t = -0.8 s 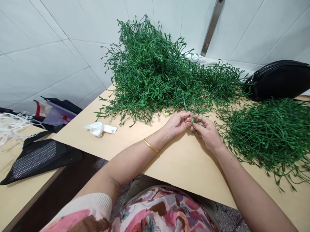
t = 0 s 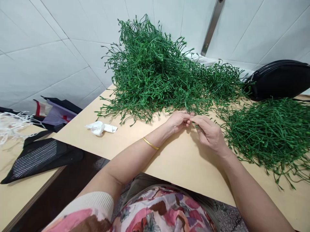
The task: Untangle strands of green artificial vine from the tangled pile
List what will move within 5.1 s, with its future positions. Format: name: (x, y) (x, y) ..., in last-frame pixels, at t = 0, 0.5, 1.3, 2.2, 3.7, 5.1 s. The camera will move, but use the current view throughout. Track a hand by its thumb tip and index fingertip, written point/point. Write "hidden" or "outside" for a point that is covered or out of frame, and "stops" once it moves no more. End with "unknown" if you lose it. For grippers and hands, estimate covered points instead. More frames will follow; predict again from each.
green artificial vine sprig: (193, 122) (194, 125) (205, 122) (249, 120) hidden hidden
green artificial vine sprig: hidden hidden hidden (193, 113) (199, 122) (192, 124)
left hand: (194, 120)/(193, 116) (195, 119)/(193, 117) (202, 123)/(196, 125) (199, 119)/(192, 119) (200, 125)/(196, 124) (192, 116)/(189, 114)
right hand: (197, 127)/(188, 123) (197, 123)/(194, 122) (200, 120)/(206, 128) (242, 108)/(242, 117) (200, 116)/(199, 116) (217, 113)/(209, 115)

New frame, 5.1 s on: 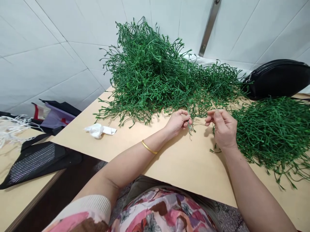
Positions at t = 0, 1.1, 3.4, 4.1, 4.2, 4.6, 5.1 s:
left hand: (191, 117)/(188, 114) (188, 113)/(185, 114) (191, 114)/(186, 116) (197, 117)/(189, 120) (197, 118)/(190, 120) (196, 122)/(190, 122) (197, 122)/(191, 123)
right hand: (216, 113)/(208, 115) (207, 117)/(209, 107) unknown

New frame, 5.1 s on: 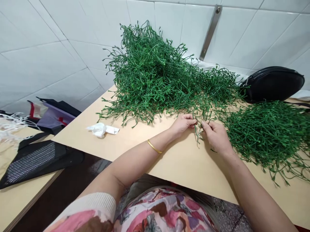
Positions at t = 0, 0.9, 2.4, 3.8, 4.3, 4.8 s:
green artificial vine sprig: (198, 128) (195, 129) (196, 129) (194, 122) (192, 120) (195, 119)
left hand: (199, 122)/(194, 124) (196, 121)/(196, 122) (203, 124)/(201, 124) (193, 113)/(189, 113) (194, 111)/(187, 114) (196, 113)/(191, 115)
right hand: (202, 123)/(203, 132) (200, 122)/(195, 120) (206, 114)/(206, 125) (206, 124)/(202, 124) (191, 131)/(189, 126) (195, 123)/(194, 123)

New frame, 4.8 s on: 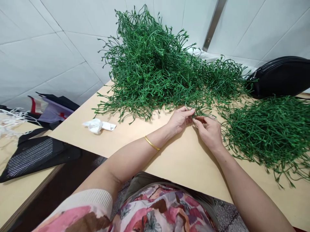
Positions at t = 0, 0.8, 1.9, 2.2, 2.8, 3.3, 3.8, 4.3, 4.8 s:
green artificial vine sprig: (195, 115) (201, 119) (200, 121) (199, 121) (198, 121) (196, 122) (197, 122) (191, 124) (197, 123)
left hand: (196, 110)/(190, 112) (193, 113)/(194, 111) (201, 116)/(197, 115) (198, 114)/(193, 114) (199, 110)/(196, 117) (197, 114)/(195, 115) (198, 114)/(196, 116) (196, 111)/(193, 114) (197, 113)/(193, 114)
right hand: (195, 120)/(194, 120) (202, 120)/(203, 123) (202, 119)/(203, 121) (205, 118)/(202, 119) (202, 119)/(196, 117) (197, 119)/(196, 120) (198, 118)/(198, 124) (191, 134)/(190, 139) (199, 123)/(197, 126)

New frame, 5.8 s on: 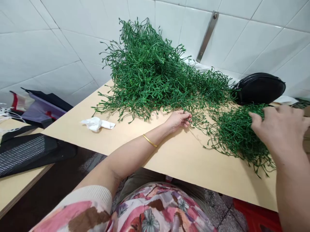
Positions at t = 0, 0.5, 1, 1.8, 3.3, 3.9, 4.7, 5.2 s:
green artificial vine sprig: hidden (195, 119) (196, 119) (193, 130) (194, 136) (174, 131) (190, 136) (207, 126)
left hand: (191, 115)/(191, 117) (190, 114)/(191, 114) (187, 110)/(190, 111) (192, 113)/(193, 118) (196, 119)/(194, 122) (188, 108)/(184, 111) (197, 123)/(197, 126) (211, 117)/(203, 129)
right hand: (245, 113)/(254, 117) (198, 122)/(197, 126) (199, 119)/(199, 124) (206, 126)/(202, 128) (204, 123)/(199, 122) (199, 125)/(199, 118) (197, 125)/(195, 120) (208, 124)/(204, 120)

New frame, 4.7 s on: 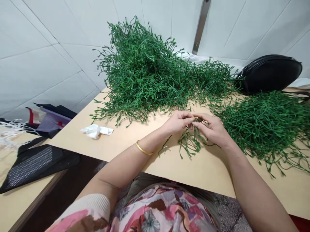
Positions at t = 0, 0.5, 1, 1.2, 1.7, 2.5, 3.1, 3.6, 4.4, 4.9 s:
green artificial vine sprig: (189, 135) (205, 124) (197, 118) (198, 118) (195, 117) (196, 123) (200, 131) (197, 128) (188, 132) (195, 136)
left hand: (196, 121)/(195, 124) (208, 115)/(200, 128) (191, 114)/(188, 113) (192, 113)/(190, 112) (195, 117)/(189, 115) (198, 122)/(194, 122) (197, 136)/(195, 133) (197, 125)/(194, 123) (199, 133)/(199, 133) (204, 135)/(200, 139)
right hand: (196, 123)/(193, 118) (206, 122)/(202, 118) (207, 120)/(201, 117) (209, 118)/(203, 114) (204, 118)/(200, 114) (199, 119)/(197, 122) (201, 133)/(202, 139) (201, 122)/(202, 127) (199, 127)/(203, 136) (212, 129)/(214, 142)

